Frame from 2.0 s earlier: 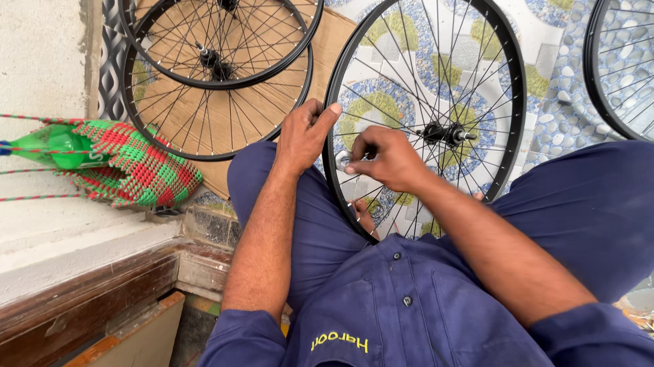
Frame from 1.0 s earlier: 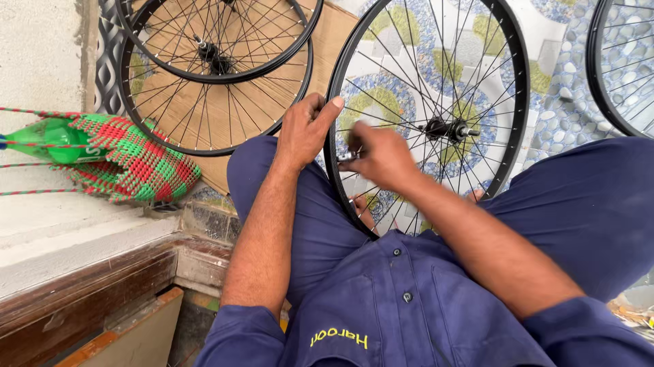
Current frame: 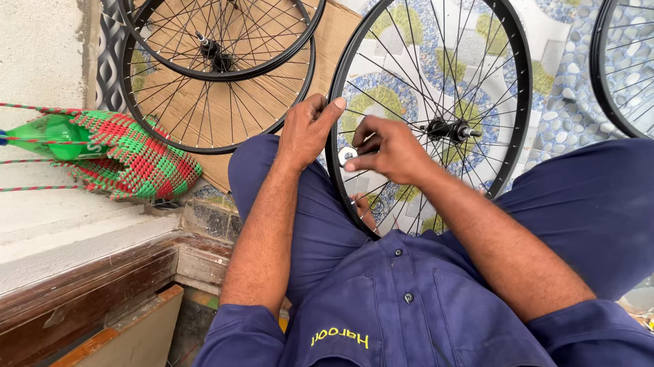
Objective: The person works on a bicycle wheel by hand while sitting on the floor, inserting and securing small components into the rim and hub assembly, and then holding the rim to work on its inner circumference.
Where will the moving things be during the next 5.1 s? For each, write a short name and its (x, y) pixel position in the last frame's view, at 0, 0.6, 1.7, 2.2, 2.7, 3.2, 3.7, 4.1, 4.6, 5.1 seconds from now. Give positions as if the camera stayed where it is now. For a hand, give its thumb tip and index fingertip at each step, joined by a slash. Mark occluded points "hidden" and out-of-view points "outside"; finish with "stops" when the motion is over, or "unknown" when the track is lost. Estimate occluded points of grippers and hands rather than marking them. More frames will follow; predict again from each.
black spoked bicycle wheel: (431, 119) (432, 119) (424, 114) (426, 115) (426, 114) (426, 114) (427, 115) (426, 117) (429, 121) (419, 111)
small round silver spoke wrench: (347, 157) (350, 159) (341, 161) (352, 161) (346, 157) (347, 167) (349, 163) (346, 162) (351, 171) (338, 158)
left hand: (342, 100)/(322, 126) (342, 101)/(324, 123) (327, 100)/(318, 118) (338, 101)/(321, 116) (337, 102)/(320, 115) (336, 101)/(321, 113) (339, 101)/(323, 114) (338, 102)/(323, 115) (351, 72)/(335, 72) (329, 110)/(318, 112)
right hand: (347, 166)/(360, 146) (350, 163)/(353, 148) (344, 162)/(342, 156) (346, 175)/(356, 154) (345, 180)/(341, 153) (348, 170)/(351, 161) (348, 166)/(350, 153) (346, 172)/(342, 159) (344, 175)/(348, 169) (339, 167)/(343, 154)

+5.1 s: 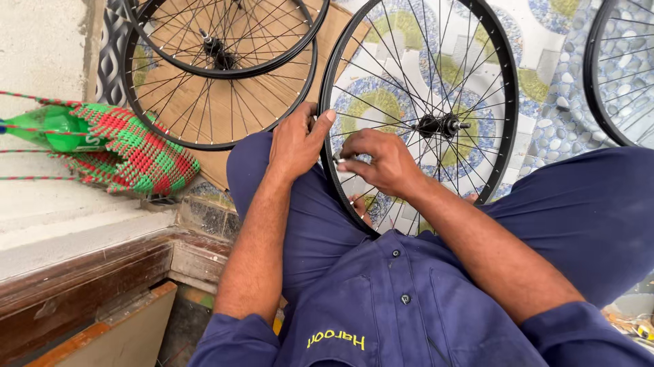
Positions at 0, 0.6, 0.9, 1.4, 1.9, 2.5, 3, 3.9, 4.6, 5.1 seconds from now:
black spoked bicycle wheel: (420, 116) (423, 118) (423, 120) (425, 119) (422, 119) (423, 121) (425, 122) (426, 130) (420, 118) (421, 117)
small round silver spoke wrench: (339, 160) (344, 161) (344, 162) (347, 159) (340, 162) (346, 164) (345, 162) (350, 174) (355, 169) (344, 168)
left hand: (332, 112)/(320, 114) (336, 113)/(321, 114) (334, 115)/(321, 116) (337, 114)/(325, 115) (333, 115)/(321, 117) (335, 115)/(323, 116) (337, 117)/(324, 118) (350, 83)/(336, 83) (336, 119)/(319, 112) (335, 116)/(319, 111)
right hand: (339, 169)/(344, 156) (347, 174)/(352, 161) (351, 176)/(352, 162) (346, 181)/(340, 147) (344, 170)/(345, 158) (347, 178)/(348, 156) (347, 173)/(340, 154) (345, 188)/(343, 165) (355, 179)/(354, 165) (345, 179)/(339, 153)

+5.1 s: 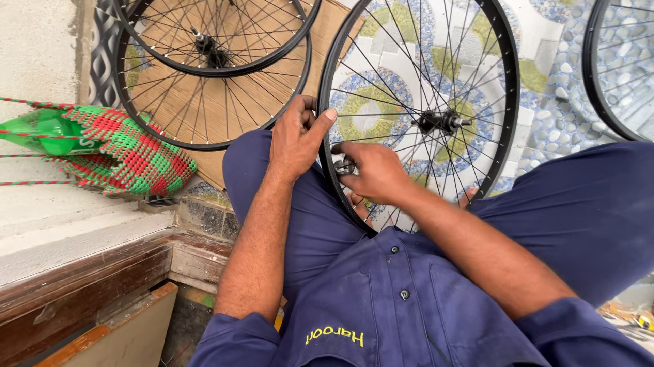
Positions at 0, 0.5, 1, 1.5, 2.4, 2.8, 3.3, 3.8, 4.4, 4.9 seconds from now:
small round silver spoke wrench: (344, 166) (345, 169) (345, 168) (342, 169) (347, 169) (349, 171) (354, 200) (341, 166) stops
left hand: (334, 114)/(318, 109) (335, 115)/(318, 111) (335, 115)/(320, 111) (331, 116)/(318, 114) (334, 117)/(320, 114) (343, 72)/(329, 70) (332, 121)/(316, 110) stops
right hand: (345, 178)/(339, 151) (350, 178)/(350, 167) (347, 180)/(344, 157) (347, 178)/(349, 168) (341, 179)/(345, 157) (344, 181)/(351, 162) (360, 200)/(359, 192) (343, 165)/(343, 156) (349, 174)/(352, 151) (345, 182)/(339, 163)

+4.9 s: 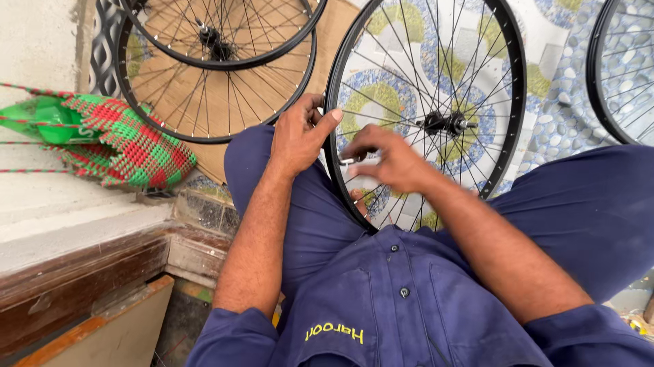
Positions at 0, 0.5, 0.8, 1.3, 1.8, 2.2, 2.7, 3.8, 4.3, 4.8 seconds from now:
small round silver spoke wrench: (348, 160) (351, 159) (347, 159) (344, 160) (347, 154) (346, 162) (361, 146) (348, 159) stops
right hand: (348, 173)/(343, 154) (345, 171)/(352, 146) (350, 170)/(360, 152) (349, 162)/(352, 156) (346, 172)/(339, 146) (349, 172)/(351, 159) (360, 164)/(364, 147) (347, 177)/(341, 150) (348, 165)/(349, 156) (343, 169)/(347, 148)

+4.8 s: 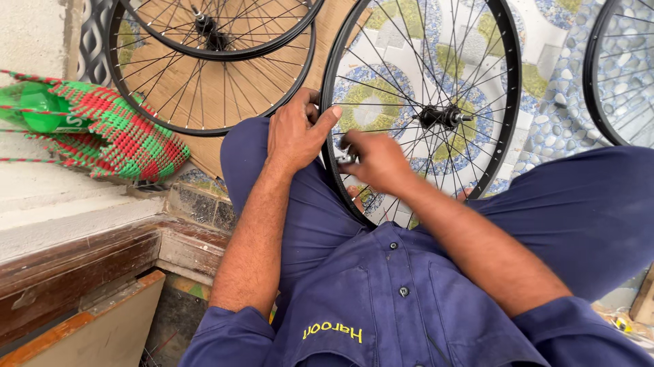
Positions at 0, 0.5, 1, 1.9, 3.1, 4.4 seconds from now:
small round silver spoke wrench: (346, 159) (345, 156) (346, 158) (360, 138) (348, 151) (346, 149)
right hand: (342, 169)/(346, 148) (343, 177)/(338, 148) (344, 172)/(336, 147) (358, 152)/(361, 139) (346, 161)/(352, 138) (350, 164)/(361, 146)

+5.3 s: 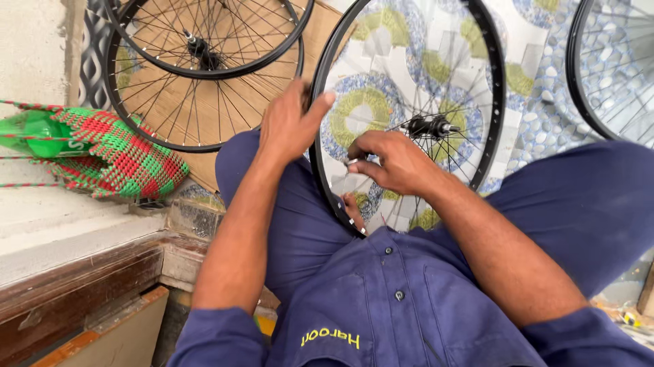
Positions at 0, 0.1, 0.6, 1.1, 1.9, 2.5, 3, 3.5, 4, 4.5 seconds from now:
small round silver spoke wrench: (353, 161) (355, 154) (331, 165) (335, 168) (336, 167) (337, 165) (342, 167) (338, 166) stops
left hand: (332, 96)/(311, 95) (329, 116)/(307, 119) (328, 112)/(310, 115) stops
right hand: (351, 170)/(354, 160) (353, 165)/(358, 148) (339, 174)/(339, 167) (332, 177)/(335, 154) (342, 177)/(343, 167) (337, 182)/(333, 160) (337, 181)/(344, 158) (339, 174)/(333, 151) (339, 171)/(336, 160) (336, 169)/(339, 164)

